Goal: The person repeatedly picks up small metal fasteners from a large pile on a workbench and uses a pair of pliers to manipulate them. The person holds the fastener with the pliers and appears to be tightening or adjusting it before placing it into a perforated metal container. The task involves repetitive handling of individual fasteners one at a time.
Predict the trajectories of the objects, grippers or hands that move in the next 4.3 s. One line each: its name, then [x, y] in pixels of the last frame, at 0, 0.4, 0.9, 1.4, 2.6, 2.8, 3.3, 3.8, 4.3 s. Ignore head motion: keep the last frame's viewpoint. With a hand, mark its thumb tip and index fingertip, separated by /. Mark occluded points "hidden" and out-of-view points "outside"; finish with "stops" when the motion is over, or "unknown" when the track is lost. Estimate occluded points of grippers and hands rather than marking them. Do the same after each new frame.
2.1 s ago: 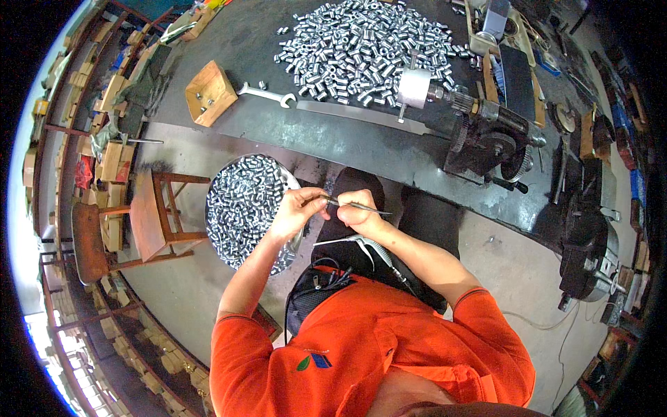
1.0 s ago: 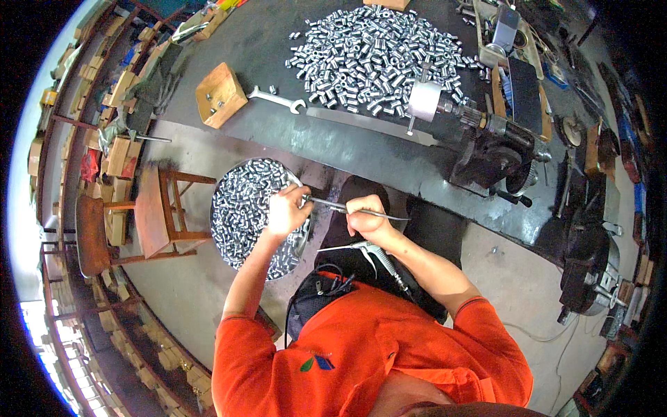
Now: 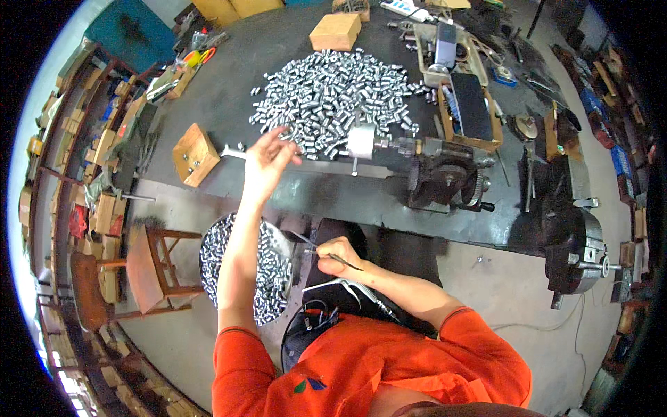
small silver fastener: hidden hidden hidden [290, 247] [296, 241] [279, 244] [287, 248] [275, 211] [291, 153]
left hand: [291, 144]/[286, 129] [263, 248]/[262, 239] [275, 230]/[269, 230] [282, 241]/[291, 244] [299, 246]/[298, 239] [281, 247]/[279, 239] [290, 251]/[290, 243] [277, 214]/[274, 208] [292, 161]/[285, 144]

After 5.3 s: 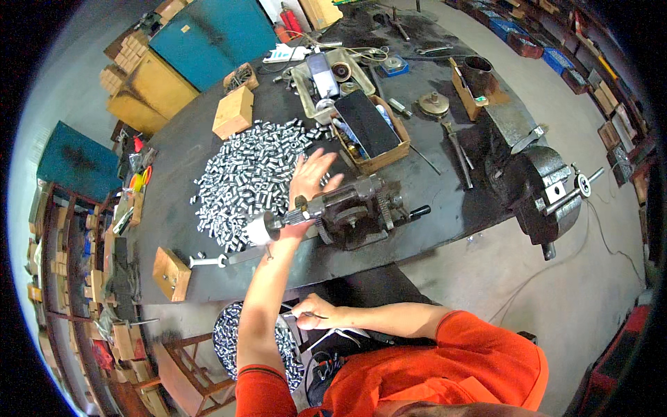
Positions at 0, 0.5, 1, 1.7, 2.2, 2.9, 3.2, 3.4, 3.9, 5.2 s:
thin metal file: [302, 312] [302, 309] [299, 308] [301, 309] [308, 309] [303, 314] [303, 320] [306, 325] [292, 310] [304, 314]
small silver fastener: hidden hidden hidden hidden [266, 342] [272, 328] [278, 325] [287, 328] [265, 323] [261, 311]
left hand: [340, 178]/[332, 157] [378, 158]/[372, 136] [309, 190]/[303, 165] [273, 349]/[263, 344] [270, 345]/[266, 343] [263, 331]/[268, 324] [269, 326]/[278, 322] [280, 327]/[285, 324] [273, 324]/[271, 317] [266, 313]/[261, 306]
right hand: [300, 323]/[306, 318] [297, 320]/[306, 316] [298, 319]/[307, 315] [299, 319]/[308, 314] [305, 321]/[316, 314] [303, 325]/[314, 317] [302, 331]/[313, 322] [302, 338]/[313, 328] [290, 324]/[302, 318] [303, 328]/[314, 315]

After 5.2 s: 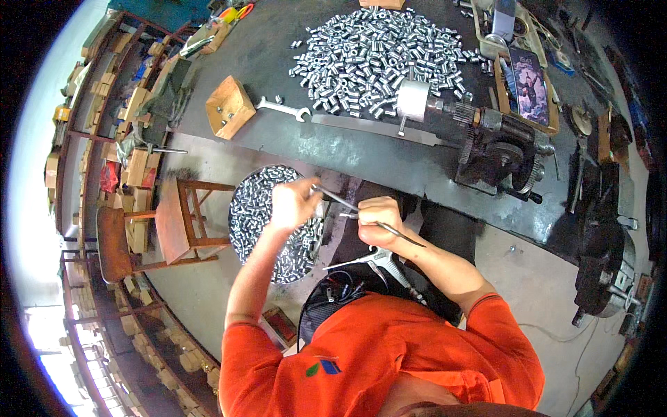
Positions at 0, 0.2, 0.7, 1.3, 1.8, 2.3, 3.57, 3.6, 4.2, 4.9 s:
thin metal file: [368, 217] [372, 207] [383, 204] [372, 206] [370, 208] [364, 218] stops
small silver fastener: [314, 189] [304, 108] hidden hidden hidden hidden hidden hidden hidden hidden
small silver fastener: hidden hidden hidden hidden hidden [322, 211] [304, 203] [304, 203] [309, 189] hidden
left hand: [319, 193]/[317, 183] [308, 117]/[301, 105] [350, 206]/[345, 205] [308, 199]/[311, 201] [312, 219]/[311, 213] [321, 218]/[325, 208] [307, 207]/[305, 199] [308, 207]/[306, 199] [315, 193]/[312, 183] [284, 179]/[284, 171]
right hand: [359, 231]/[376, 223] [364, 223]/[380, 222] [367, 212]/[375, 220] [367, 217]/[379, 221] [362, 219]/[374, 223] [353, 230]/[368, 226] [356, 233]/[374, 230] stops

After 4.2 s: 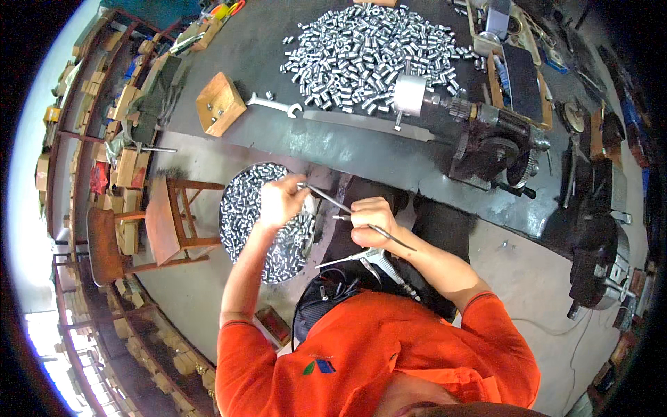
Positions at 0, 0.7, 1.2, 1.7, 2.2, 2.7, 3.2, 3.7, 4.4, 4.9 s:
small silver fastener: hidden hidden hidden [317, 205] [325, 208] [334, 209] [334, 205] [341, 207] [301, 199] [307, 199]
left hand: [308, 190]/[305, 179] [276, 176]/[276, 167] [301, 210]/[297, 207] [317, 211]/[318, 201] [326, 216]/[330, 205] [330, 210]/[330, 217] [336, 208]/[341, 204] [338, 207]/[342, 205] [302, 200]/[302, 192] [311, 203]/[311, 192]
right hand: [353, 235]/[371, 225] [348, 232]/[367, 224] [349, 227]/[366, 221] [348, 225]/[363, 222] [347, 224]/[361, 220] [348, 226]/[361, 221] [348, 220]/[360, 222] [348, 223]/[362, 222] [356, 225]/[366, 227] [356, 220]/[367, 224]

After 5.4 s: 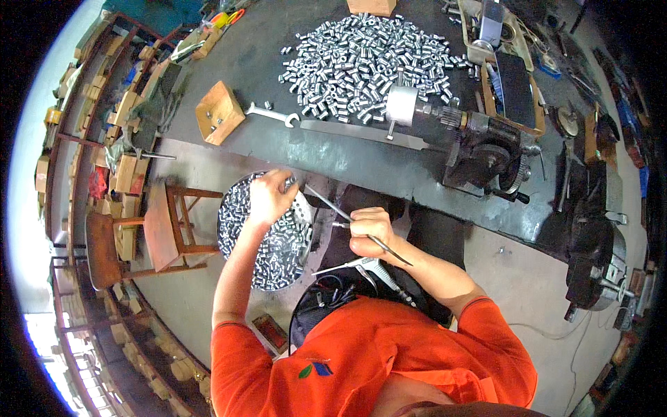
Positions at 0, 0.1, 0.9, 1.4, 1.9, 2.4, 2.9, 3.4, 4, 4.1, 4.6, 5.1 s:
small silver fastener: [289, 182] [297, 160] hidden hidden hidden hidden hidden hidden hidden hidden hidden hidden
small silver fastener: hidden hidden hidden hidden [294, 206] [324, 220] [330, 219] [308, 204] [310, 209] [322, 213] hidden hidden
left hand: [297, 184]/[293, 177] [304, 162]/[299, 154] [285, 218]/[286, 209] [290, 217]/[294, 210] [291, 213]/[295, 205] [325, 227]/[326, 217] [328, 216]/[322, 230] [311, 211]/[311, 200] [314, 214]/[313, 204] [321, 216]/[322, 205] [311, 80]/[303, 64] [284, 209]/[282, 201]
right hand: [350, 245]/[370, 235] [347, 244]/[366, 234] [346, 238]/[364, 231] [347, 235]/[363, 230] [347, 232]/[361, 228] [344, 233]/[357, 231] [345, 233]/[358, 230] [351, 231]/[364, 230] [346, 236]/[360, 233] [342, 239]/[357, 233] stops

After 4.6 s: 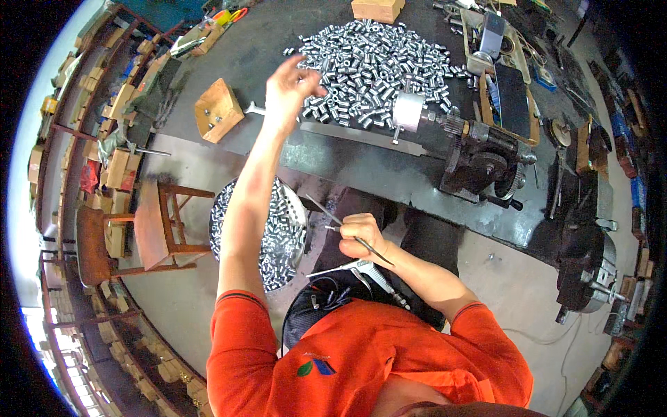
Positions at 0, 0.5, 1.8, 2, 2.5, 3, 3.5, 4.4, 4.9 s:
small silver fastener: hidden hidden [327, 223] [326, 219] [293, 209] [308, 203] hidden hidden hidden
small silver fastener: hidden hidden hidden hidden hidden hidden hidden [289, 215] [325, 221]
left hand: [317, 81]/[310, 66] [279, 210]/[277, 201] [329, 229]/[328, 219] [330, 225]/[331, 216] [296, 212]/[297, 204] [310, 205]/[311, 195] [314, 70]/[302, 55] [296, 216]/[296, 215] [319, 218]/[327, 216]

